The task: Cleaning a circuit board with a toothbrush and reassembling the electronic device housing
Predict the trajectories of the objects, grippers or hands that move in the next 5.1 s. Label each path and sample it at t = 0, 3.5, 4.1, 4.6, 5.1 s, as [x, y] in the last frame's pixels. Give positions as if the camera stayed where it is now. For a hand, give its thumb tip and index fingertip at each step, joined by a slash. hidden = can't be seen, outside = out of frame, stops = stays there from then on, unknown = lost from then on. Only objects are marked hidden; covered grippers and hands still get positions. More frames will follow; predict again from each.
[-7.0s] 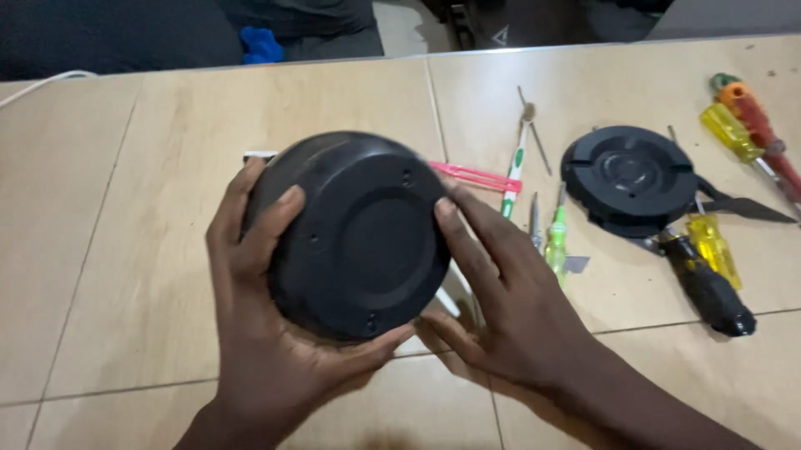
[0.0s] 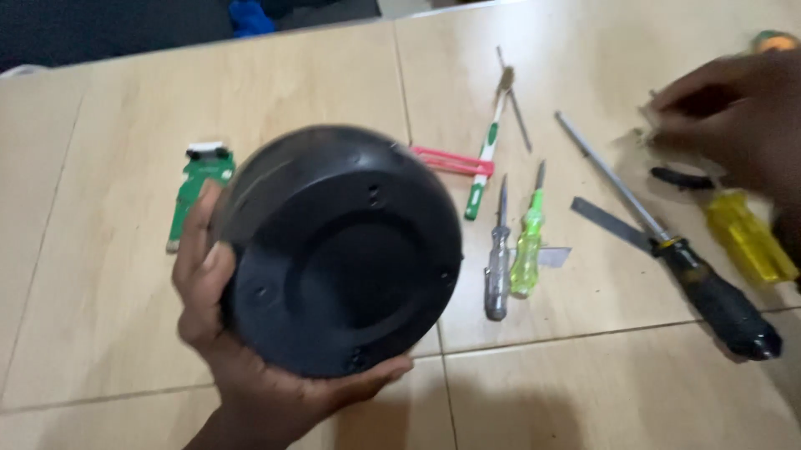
black round device housing: [338, 250] hidden hidden [319, 249] [322, 251]
long screwdriver with black and yellow handle: [691, 273] [748, 306] [722, 295] [695, 293] [712, 285]
right hand: [637, 131]/[627, 125] [742, 348]/[760, 303] [717, 339]/[750, 294] [699, 324]/[731, 284] [628, 187]/[616, 170]

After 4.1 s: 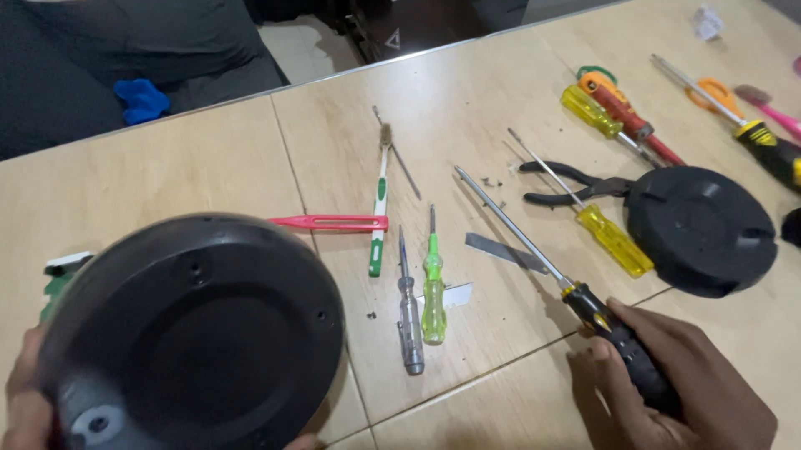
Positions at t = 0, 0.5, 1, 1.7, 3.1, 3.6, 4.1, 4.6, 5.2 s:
black round device housing: hidden [203, 355] [209, 355] [218, 358] [200, 343] [216, 351] [216, 358] [226, 351] [254, 341]
long screwdriver with black and yellow handle: [588, 307] [568, 309] [575, 302] [575, 302] [575, 302] [575, 302] [575, 302] [596, 322] [591, 368]
tiny black screw: hidden [486, 212] [489, 218] hidden [401, 273] stops
right hand: [599, 346]/[612, 298] [584, 333]/[598, 292] [501, 221]/[488, 209] [416, 243]/[417, 237] [566, 210]/[570, 209] [402, 264]/[402, 256] [551, 283]/[557, 263] [600, 352]/[618, 307] [592, 398]/[633, 386]

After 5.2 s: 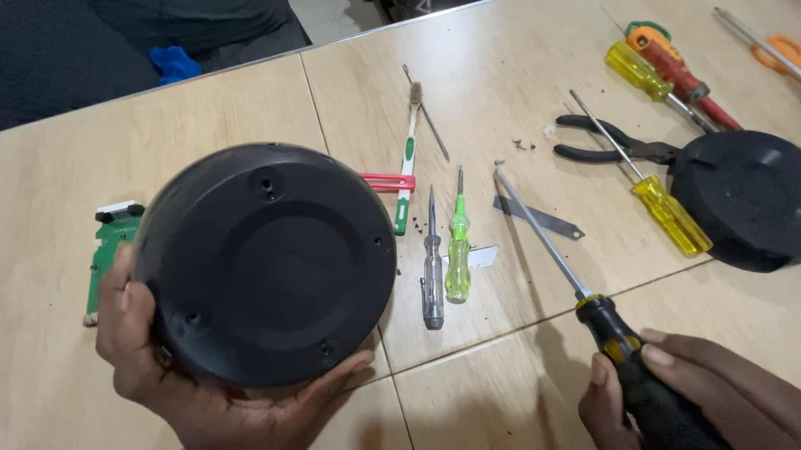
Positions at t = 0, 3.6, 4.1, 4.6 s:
black round device housing: [265, 266] [149, 260] [93, 281] [94, 269]
small silver screw: [499, 162] hidden [277, 288] hidden
left hand: [378, 355]/[135, 295] [268, 333]/[31, 283] [233, 330]/outside [229, 321]/outside

